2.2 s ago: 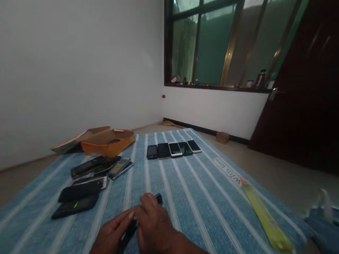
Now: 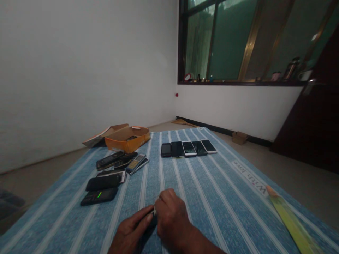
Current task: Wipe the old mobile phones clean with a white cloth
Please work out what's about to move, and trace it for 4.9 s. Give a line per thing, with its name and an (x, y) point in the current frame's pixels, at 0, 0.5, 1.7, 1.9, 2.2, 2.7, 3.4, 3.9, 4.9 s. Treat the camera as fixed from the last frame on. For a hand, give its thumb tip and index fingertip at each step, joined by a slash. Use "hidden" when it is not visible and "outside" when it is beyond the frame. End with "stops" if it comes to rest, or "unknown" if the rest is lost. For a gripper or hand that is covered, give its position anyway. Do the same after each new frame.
black mobile phone: (151, 224) (152, 219) (154, 214) (154, 214) (154, 213) (155, 217) (155, 216) (156, 215) (157, 214)
small white cloth: (155, 211) hidden (146, 216) (149, 212) (167, 201) (149, 217) (169, 202) (171, 200) (150, 214)
left hand: (156, 215)/(158, 209) (153, 214)/(155, 211) (146, 212)/(152, 199) (147, 213)/(153, 201) (149, 213)/(153, 205) (150, 218)/(156, 205) (150, 217)/(155, 207) (150, 217)/(155, 207) (151, 225)/(155, 205)
right hand: (158, 208)/(154, 214) (152, 221)/(145, 224) (149, 218)/(141, 225) (154, 214)/(146, 220) (173, 199)/(165, 202) (153, 220)/(143, 224) (174, 199)/(167, 199) (177, 196)/(169, 196) (152, 223)/(143, 220)

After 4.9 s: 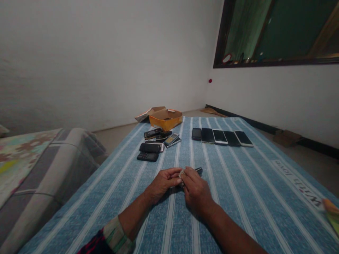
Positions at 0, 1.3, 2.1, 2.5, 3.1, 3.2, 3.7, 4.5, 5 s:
black mobile phone: (188, 178) (187, 180) (185, 181) (186, 180) (188, 178) (188, 179) (180, 182) stops
small white cloth: (182, 176) (183, 178) (190, 176) (193, 175) (200, 171) (198, 172) (184, 181) (184, 179) (188, 174)
left hand: (183, 183)/(186, 172) (183, 185)/(185, 173) (183, 183)/(185, 173) (183, 184)/(185, 174) (183, 189)/(187, 175) (184, 190)/(188, 176) (184, 192)/(189, 180) (184, 199)/(189, 174) (180, 202)/(188, 174)
right hand: (184, 182)/(177, 178) (188, 181)/(180, 178) (195, 178)/(186, 175) (197, 175)/(190, 171) (203, 173)/(196, 167) (202, 175)/(193, 168) (188, 187)/(179, 178) (187, 181)/(178, 179) (189, 173)/(184, 176)

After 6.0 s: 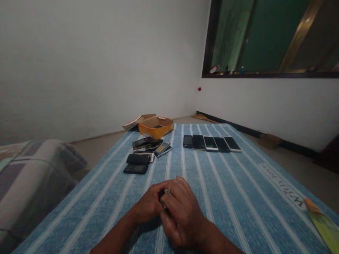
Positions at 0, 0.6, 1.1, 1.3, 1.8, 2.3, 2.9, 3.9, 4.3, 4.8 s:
black mobile phone: (164, 200) (161, 195) (158, 194) (158, 193) (171, 193) (166, 198) (165, 199) (172, 195) (174, 194) (175, 195)
small white cloth: (167, 193) (168, 189) (167, 184) (166, 184) (174, 178) (170, 187) (159, 194) (165, 190) (165, 189) (188, 184)
left hand: (177, 207)/(182, 195) (174, 212)/(180, 192) (172, 205)/(173, 195) (172, 205)/(171, 198) (176, 209)/(181, 183) (175, 214)/(183, 198) (166, 218)/(170, 211) (167, 200)/(171, 181) (163, 198)/(166, 180) (167, 200)/(173, 192)
right hand: (164, 214)/(158, 210) (169, 208)/(162, 210) (164, 199)/(160, 189) (164, 193)/(161, 193) (176, 176)/(172, 179) (173, 188)/(168, 187) (162, 198)/(159, 198) (164, 197)/(167, 193) (164, 201)/(158, 195) (193, 188)/(187, 187)

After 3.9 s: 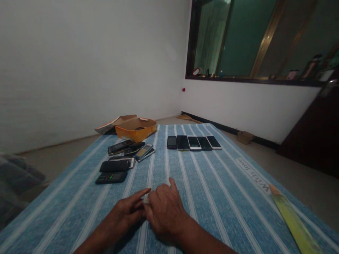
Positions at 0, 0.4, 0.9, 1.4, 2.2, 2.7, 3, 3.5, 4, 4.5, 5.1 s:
black mobile phone: (155, 204) (158, 202) (159, 203) (149, 208) (159, 204) (158, 207) (158, 209) (145, 219) (154, 217) (158, 212) (164, 207)
small white cloth: (146, 200) (147, 199) (172, 189) (158, 201) (171, 193) (170, 200) (164, 201) (155, 210) (165, 209) (166, 202) (173, 196)
left hand: (149, 210)/(154, 188) (145, 209)/(149, 188) (148, 210)/(156, 200) (151, 215)/(156, 212) (154, 207)/(157, 207) (155, 208)/(157, 210) (156, 214)/(158, 211) (150, 240)/(161, 213) (149, 239)/(159, 197) (155, 240)/(160, 191) (162, 237)/(163, 183)
right hand: (145, 207)/(149, 203) (146, 212)/(139, 206) (177, 193)/(171, 192) (160, 209)/(152, 204) (175, 194)/(168, 193) (173, 194)/(167, 192) (170, 201)/(162, 195) (162, 219)/(150, 210) (167, 196)/(160, 195) (168, 191)/(162, 195) (174, 182)/(165, 190)

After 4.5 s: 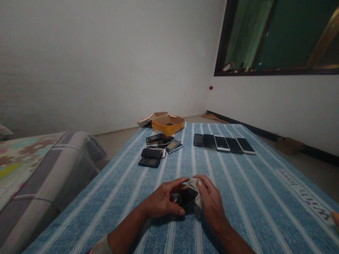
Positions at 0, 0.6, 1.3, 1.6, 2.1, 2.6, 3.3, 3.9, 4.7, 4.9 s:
black mobile phone: (186, 196) (193, 193) (189, 187) (186, 185) (186, 186) (184, 178) (184, 185) (188, 192) (186, 187) (187, 187)
small white cloth: (195, 189) (201, 186) (194, 192) (191, 194) (193, 195) (189, 202) (195, 191) (189, 186) (177, 191) (177, 191)
left hand: (184, 219)/(188, 179) (190, 218)/(191, 173) (189, 211)/(191, 172) (188, 208)/(190, 172) (189, 208)/(190, 174) (187, 198)/(185, 166) (188, 188)/(188, 172) (191, 185)/(195, 190) (182, 176)/(184, 183) (182, 175)/(186, 185)
right hand: (198, 180)/(191, 182) (203, 173)/(194, 179) (196, 179)/(187, 175) (194, 180)/(185, 177) (194, 181)/(184, 183) (192, 184)/(185, 197) (198, 182)/(191, 187) (191, 190)/(187, 179) (185, 207)/(175, 186) (187, 201)/(176, 185)

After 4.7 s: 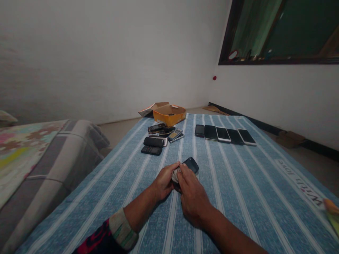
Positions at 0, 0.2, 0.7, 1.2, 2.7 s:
small white cloth: (177, 176) (177, 176) (182, 171) (183, 172) (179, 174)
left hand: (182, 163)/(184, 169) (182, 162)/(186, 171) (184, 159)/(183, 173) (182, 166)/(185, 168) (183, 179)/(184, 160)
right hand: (184, 190)/(175, 172) (187, 185)/(176, 171) (189, 180)/(180, 169) (191, 175)/(184, 166) (183, 174)/(177, 166)

